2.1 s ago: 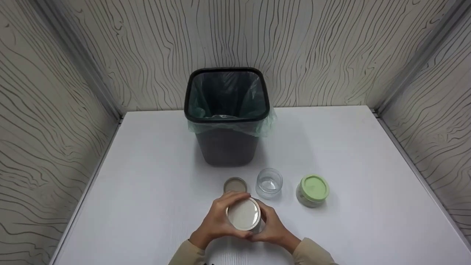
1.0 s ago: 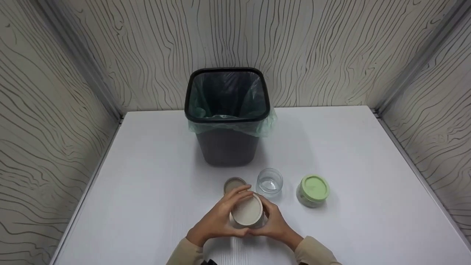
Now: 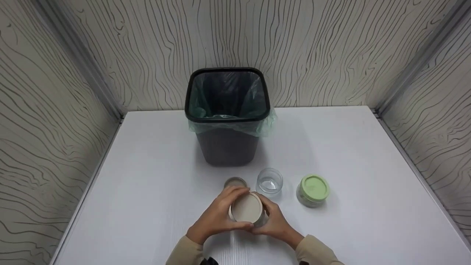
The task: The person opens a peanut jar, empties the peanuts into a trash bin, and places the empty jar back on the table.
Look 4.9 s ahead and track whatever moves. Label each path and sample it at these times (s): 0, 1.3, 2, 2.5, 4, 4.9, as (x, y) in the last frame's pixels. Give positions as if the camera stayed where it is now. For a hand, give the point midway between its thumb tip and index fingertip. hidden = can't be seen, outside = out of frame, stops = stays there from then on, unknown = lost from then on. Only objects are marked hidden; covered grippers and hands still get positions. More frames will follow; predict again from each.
clear peanut jar: (249, 217) (250, 217) (250, 217) (250, 216) (257, 191) (257, 192)
beige jar lid: (247, 208) (247, 209) (247, 209) (248, 206) (248, 185) (246, 187)
left hand: (258, 212) (260, 210) (257, 213) (258, 211) (259, 189) (257, 193)
right hand: (253, 215) (252, 217) (253, 216) (255, 214) (256, 193) (253, 197)

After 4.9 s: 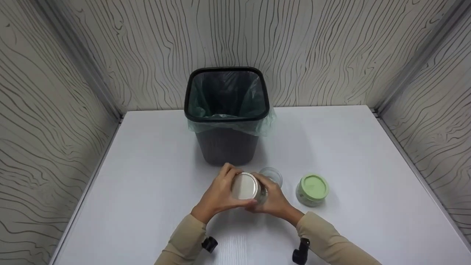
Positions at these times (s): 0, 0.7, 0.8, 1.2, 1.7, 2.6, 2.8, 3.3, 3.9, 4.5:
beige jar lid: (245, 186) (242, 183) (240, 183) (236, 182) (231, 182) (224, 184) (222, 185) (216, 185) (212, 185) (210, 185)
left hand: (256, 192) (252, 187) (251, 187) (245, 186) (238, 186) (231, 187) (231, 188) (225, 189) (221, 189) (217, 189)

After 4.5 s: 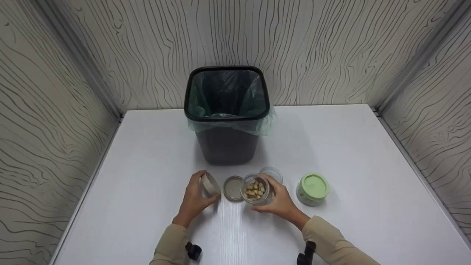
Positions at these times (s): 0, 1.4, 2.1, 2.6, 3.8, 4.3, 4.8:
left hand: (217, 189) (212, 191) (213, 193) (212, 194) (207, 173) (204, 162) (199, 147)

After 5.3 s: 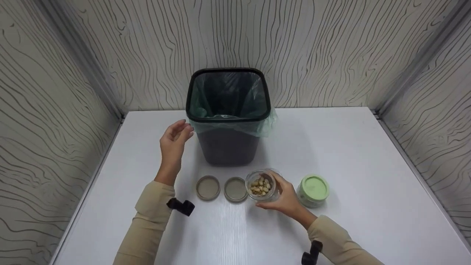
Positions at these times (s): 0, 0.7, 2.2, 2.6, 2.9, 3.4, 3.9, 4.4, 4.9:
clear peanut jar: (262, 185) (263, 185) (283, 160) (287, 148) (289, 140) (288, 126) (286, 118) (286, 110) (284, 101)
peanuts: (261, 187) (262, 187) (281, 161) (287, 149) (287, 141) (288, 127) (285, 119) (285, 111) (284, 103)
left hand: (193, 131) (196, 120) stops
right hand: (266, 193) (266, 192) (286, 167) (292, 157) (294, 148) (294, 134) (292, 126) (293, 117) (291, 109)

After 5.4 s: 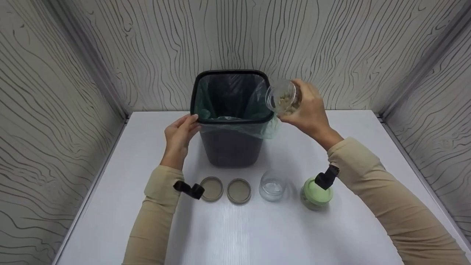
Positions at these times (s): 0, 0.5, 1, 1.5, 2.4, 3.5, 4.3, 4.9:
clear peanut jar: (284, 98) (277, 95) (272, 92) (270, 93) stops
peanuts: (286, 102) (284, 101) (278, 99) (269, 100) (264, 104) hidden hidden hidden
right hand: (291, 105) (285, 103) (281, 97) (280, 95) (279, 97) (275, 92) stops

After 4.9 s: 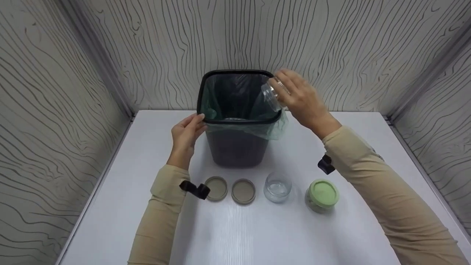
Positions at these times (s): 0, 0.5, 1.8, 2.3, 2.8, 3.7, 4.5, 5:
clear peanut jar: (274, 96) (276, 93) (266, 97) (267, 99) (270, 97) (278, 97) (287, 104) (291, 104)
right hand: (283, 92) (285, 92) (273, 95) (274, 96) (279, 94) (289, 94) (300, 103) (301, 107)

